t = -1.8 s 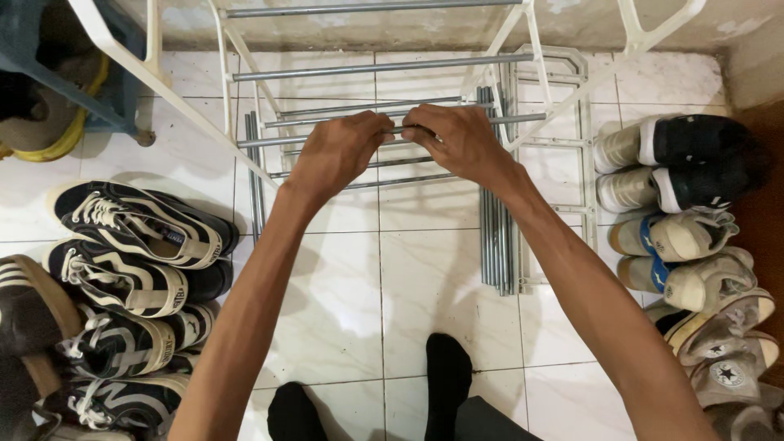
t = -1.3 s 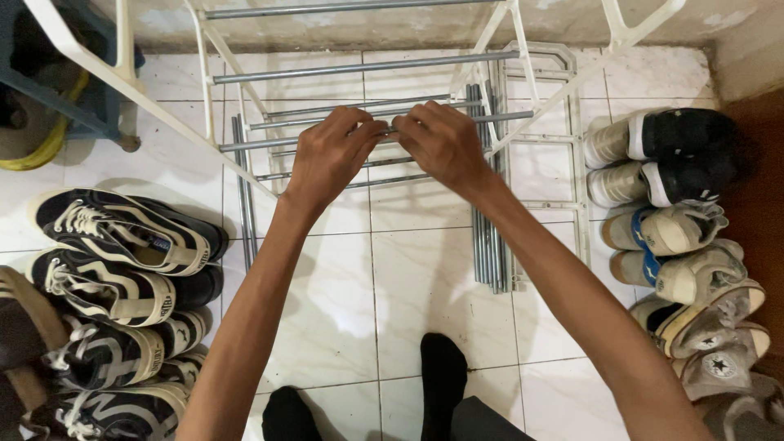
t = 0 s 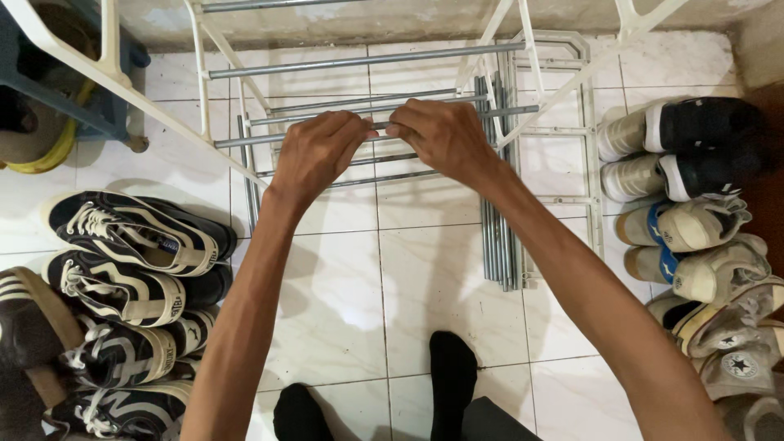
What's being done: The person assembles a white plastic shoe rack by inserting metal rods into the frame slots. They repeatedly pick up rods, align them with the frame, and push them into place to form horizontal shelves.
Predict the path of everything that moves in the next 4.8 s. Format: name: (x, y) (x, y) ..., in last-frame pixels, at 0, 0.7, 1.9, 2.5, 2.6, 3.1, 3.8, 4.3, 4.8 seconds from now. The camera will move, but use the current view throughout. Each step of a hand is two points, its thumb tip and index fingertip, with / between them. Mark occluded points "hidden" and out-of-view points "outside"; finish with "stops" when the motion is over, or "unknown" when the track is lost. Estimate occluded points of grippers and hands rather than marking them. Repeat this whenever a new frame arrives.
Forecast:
left hand: (371, 131)/(365, 130) (365, 132)/(359, 126) (363, 134)/(360, 130) (325, 134)/(319, 126) (286, 139)/(284, 126) (204, 153)/(176, 133) (204, 142)/(180, 125) (200, 142)/(184, 128) (195, 144)/(179, 128)
right hand: (387, 131)/(400, 127) (384, 131)/(388, 120) (380, 134)/(383, 122) (356, 118)/(358, 110) (338, 114)/(345, 110) (219, 151)/(212, 138) (220, 144)/(215, 135) (216, 142)/(213, 136) (209, 146)/(215, 137)

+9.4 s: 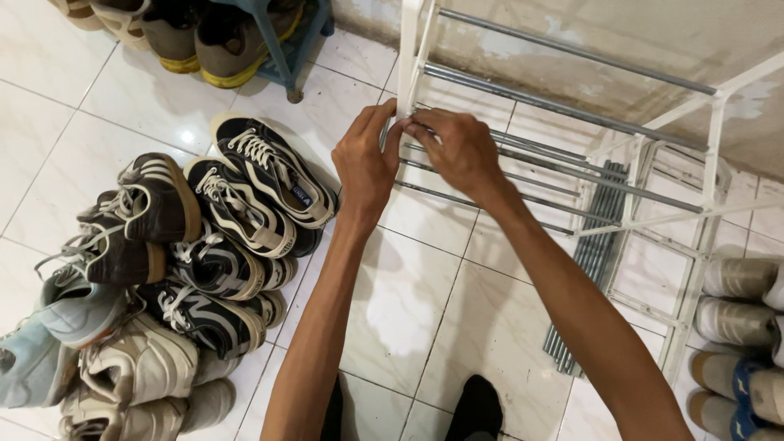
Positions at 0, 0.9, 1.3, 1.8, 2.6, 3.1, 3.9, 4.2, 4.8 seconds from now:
grey metal rod: (552, 165) (556, 166) (549, 165) (545, 169) (544, 170) (543, 172) (542, 169) stops
left hand: (401, 121)/(394, 99) (405, 119)/(398, 100) (399, 119)/(391, 102) (394, 118)/(386, 99) (392, 118)/(383, 104) (394, 116)/(383, 101) (391, 117)/(382, 104) (385, 113)/(376, 104) (392, 125)/(389, 123)
right hand: (405, 127)/(409, 122) (408, 129)/(411, 126) (403, 131)/(410, 117) (400, 129)/(404, 121) (397, 129)/(407, 127) (400, 127)/(408, 126) (397, 131)/(406, 127) (391, 138)/(406, 137) (416, 129)/(417, 122)

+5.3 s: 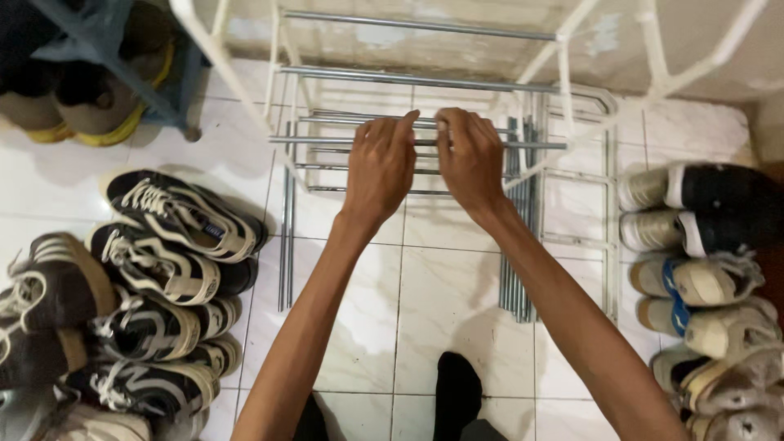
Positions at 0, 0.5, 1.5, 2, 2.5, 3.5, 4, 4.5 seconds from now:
grey metal rod: (418, 142) (410, 144) (415, 151) (410, 162) (412, 163) (410, 166) (402, 148) (425, 205)
left hand: (410, 137)/(416, 114) (527, 158)/(538, 141) (550, 156)/(560, 145) (541, 156)/(557, 147) (533, 157)/(560, 144) (553, 153)/(565, 142) (545, 149)/(563, 142) (522, 140)/(519, 133)
right hand: (439, 120)/(440, 117) (565, 150)/(582, 151) (557, 157)/(574, 152) (553, 159)/(572, 154) (553, 158)/(573, 155) (554, 157)/(570, 156) (558, 153)/(575, 153) (554, 156)/(571, 166)

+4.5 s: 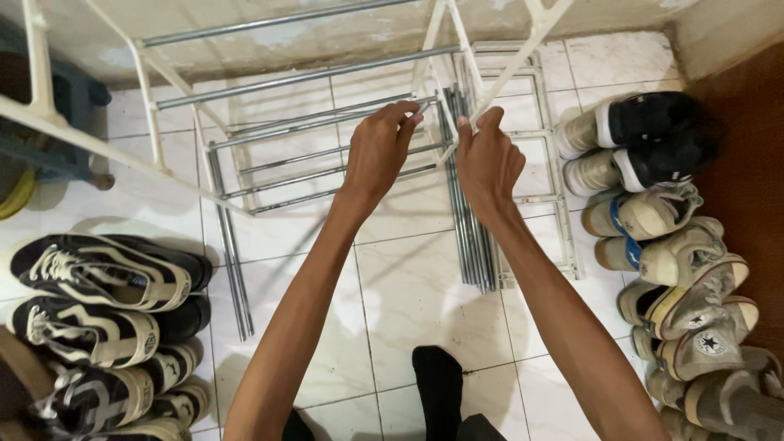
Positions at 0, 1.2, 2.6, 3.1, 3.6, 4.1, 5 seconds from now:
grey metal rod: (337, 203) (186, 272) (214, 257) (209, 258) (204, 260) hidden hidden
left hand: (419, 115)/(416, 107) (175, 282)/(165, 268) (234, 292)/(220, 285) (233, 304)/(216, 294) (223, 306)/(212, 299) (235, 275)/(222, 257) (231, 194)/(232, 188)
right hand: (462, 122)/(482, 129) (196, 270)/(196, 257) (232, 262)/(233, 240) (224, 265)/(212, 244) (216, 263)/(204, 237) (210, 248)/(217, 245) (272, 196)/(283, 193)

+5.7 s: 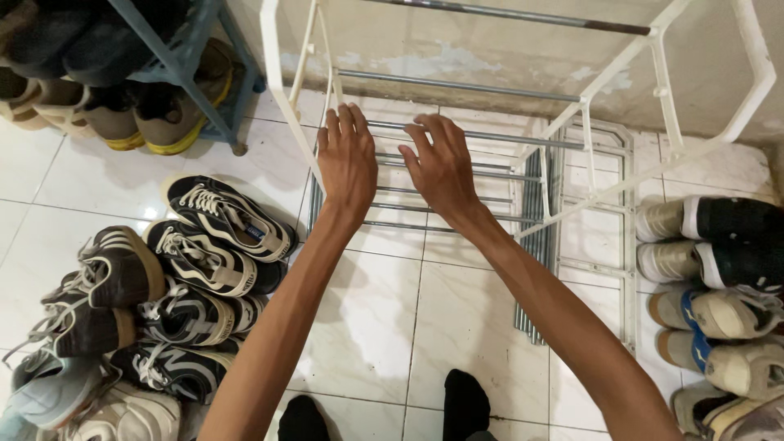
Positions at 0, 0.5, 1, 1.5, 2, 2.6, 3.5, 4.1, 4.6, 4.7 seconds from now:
left hand: (361, 139)/(349, 106) (323, 174)/(320, 129) (321, 181)/(311, 141) (321, 186)/(314, 141) (322, 186)/(316, 141) (348, 124)/(334, 75) (316, 85)/(297, 17) (318, 79)/(303, 9) (425, 64)/(448, 22) (453, 57)/(469, 29)
right hand: (402, 150)/(407, 130) (374, 145)/(374, 139) (339, 153)/(340, 137) (318, 145)/(321, 137) (320, 143)/(323, 140) (370, 85)/(373, 83) (320, 20)/(331, 21) (332, 23)/(334, 10) (472, 41)/(483, 23) (484, 47)/(492, 33)

